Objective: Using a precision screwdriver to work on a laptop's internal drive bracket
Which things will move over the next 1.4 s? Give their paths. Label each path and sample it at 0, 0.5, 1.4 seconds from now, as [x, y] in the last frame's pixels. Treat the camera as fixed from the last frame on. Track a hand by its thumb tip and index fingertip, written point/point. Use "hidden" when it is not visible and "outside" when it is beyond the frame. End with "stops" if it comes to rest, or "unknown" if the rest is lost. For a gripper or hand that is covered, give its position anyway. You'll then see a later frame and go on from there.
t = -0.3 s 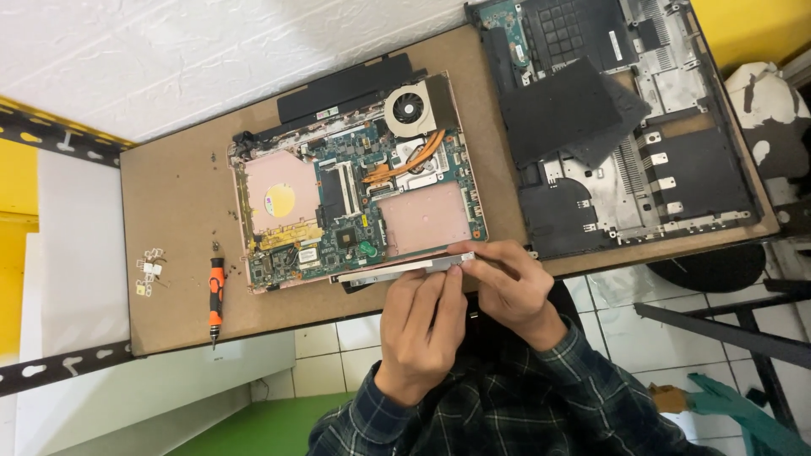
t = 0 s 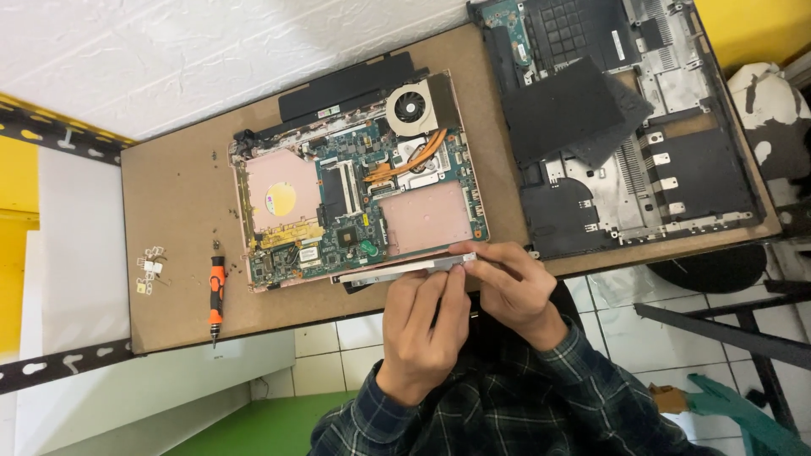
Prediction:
right hand: [477, 262]/[468, 261] [477, 262]/[469, 261] [460, 277]/[474, 267]

